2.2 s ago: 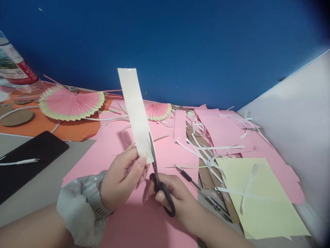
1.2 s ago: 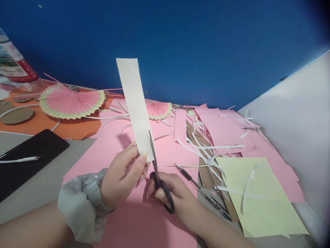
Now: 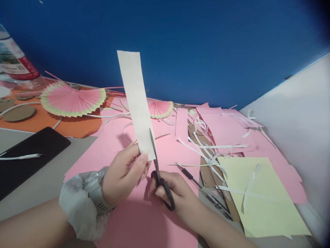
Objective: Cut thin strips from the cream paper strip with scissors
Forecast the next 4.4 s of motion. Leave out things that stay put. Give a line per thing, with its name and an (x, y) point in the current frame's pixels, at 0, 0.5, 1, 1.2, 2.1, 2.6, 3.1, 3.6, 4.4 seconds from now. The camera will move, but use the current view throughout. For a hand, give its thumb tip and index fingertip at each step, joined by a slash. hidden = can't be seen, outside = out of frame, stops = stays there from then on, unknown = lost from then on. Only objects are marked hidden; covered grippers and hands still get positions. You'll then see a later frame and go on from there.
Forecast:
cream paper strip: (138, 106) (138, 108) (138, 107) (138, 107) (136, 105) (127, 116) (127, 116) (128, 117) (124, 119)
left hand: (146, 153)/(144, 171) (146, 152)/(145, 169) (146, 153)/(144, 170) (146, 151)/(146, 168) (146, 153)/(144, 169) (133, 142)/(137, 156) (132, 143)/(135, 158) (132, 144)/(135, 159) (126, 141)/(138, 142)
right hand: (152, 188)/(154, 199) (153, 188)/(154, 200) (152, 188)/(153, 199) (153, 187)/(153, 199) (152, 187)/(152, 198) (145, 193)/(156, 203) (148, 192)/(154, 203) stops

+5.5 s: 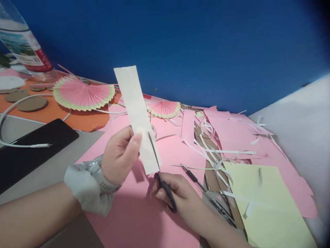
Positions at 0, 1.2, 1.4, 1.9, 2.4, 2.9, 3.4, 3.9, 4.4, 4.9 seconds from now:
cream paper strip: (139, 120) (157, 142) (157, 144) (157, 145) (158, 142) (158, 145) (158, 148) (159, 146) stops
black-handled scissors: (159, 174) (170, 181) (170, 181) (169, 178) (170, 179) (172, 180) (173, 184) (171, 180) stops
left hand: (139, 134)/(139, 149) (155, 154)/(152, 169) (156, 154)/(153, 170) (157, 153)/(152, 170) (158, 152)/(154, 171) (161, 154)/(156, 172) (161, 158)/(154, 176) (161, 156)/(156, 175) (160, 156)/(155, 174) (162, 156)/(158, 174)
right hand: (153, 190)/(158, 201) (172, 197)/(159, 200) (173, 195)/(159, 199) (171, 192)/(161, 197) unknown

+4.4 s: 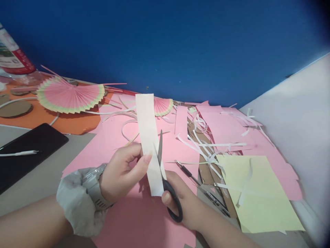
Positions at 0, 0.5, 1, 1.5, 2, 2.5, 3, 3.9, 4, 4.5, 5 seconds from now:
right hand: (162, 190)/(155, 193) (163, 194)/(154, 196) (161, 193)/(154, 196) (163, 192)/(150, 194) (162, 191)/(151, 194) (163, 193)/(151, 195) (164, 191)/(154, 196) (162, 192)/(151, 195) (163, 193)/(151, 196) (166, 195)/(147, 194) (166, 194)/(154, 198)

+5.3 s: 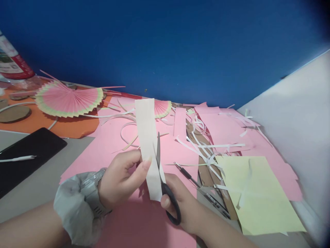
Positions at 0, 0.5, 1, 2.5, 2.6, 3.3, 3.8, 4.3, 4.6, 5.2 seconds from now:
cream paper strip: (149, 148) (149, 147) (148, 146) (144, 147) (143, 148) (148, 158) (147, 158) (147, 157) stops
left hand: (151, 160)/(149, 180) (150, 159)/(149, 179) (150, 160)/(150, 181) (143, 153)/(146, 165) (140, 148)/(140, 163) (144, 155)/(142, 172) (144, 153)/(143, 170) (146, 153)/(146, 173) stops
right hand: (163, 198)/(157, 200) (162, 197)/(155, 200) (163, 195)/(151, 199) (156, 196)/(144, 195) (156, 197)/(146, 198) (159, 195)/(149, 203) (159, 197)/(150, 208) (161, 193)/(151, 208) (159, 191)/(151, 206) (160, 194)/(162, 203)

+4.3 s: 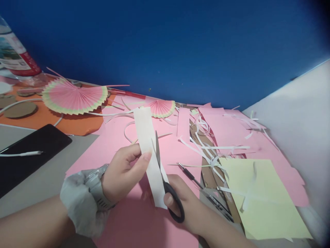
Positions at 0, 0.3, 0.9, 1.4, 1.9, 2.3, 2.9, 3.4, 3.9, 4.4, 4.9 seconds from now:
left hand: (151, 152)/(151, 172) (149, 152)/(150, 169) (150, 152)/(149, 172) (149, 152)/(149, 169) (148, 152)/(144, 168) (148, 152)/(143, 168) (147, 152)/(143, 168) (146, 151)/(142, 169) stops
right hand: (166, 193)/(155, 207) (165, 192)/(155, 205) (166, 194)/(166, 203) (164, 194)/(168, 200) (164, 192)/(168, 199) (161, 192)/(168, 199) (161, 192)/(165, 200) (159, 189)/(166, 199) (154, 191)/(165, 198) stops

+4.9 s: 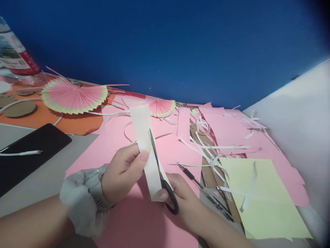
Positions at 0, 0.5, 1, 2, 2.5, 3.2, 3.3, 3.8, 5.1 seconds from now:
left hand: (146, 150)/(140, 169) (144, 153)/(145, 166) (139, 144)/(133, 163) (140, 144)/(134, 164) (139, 144)/(135, 162) (140, 144)/(134, 164) stops

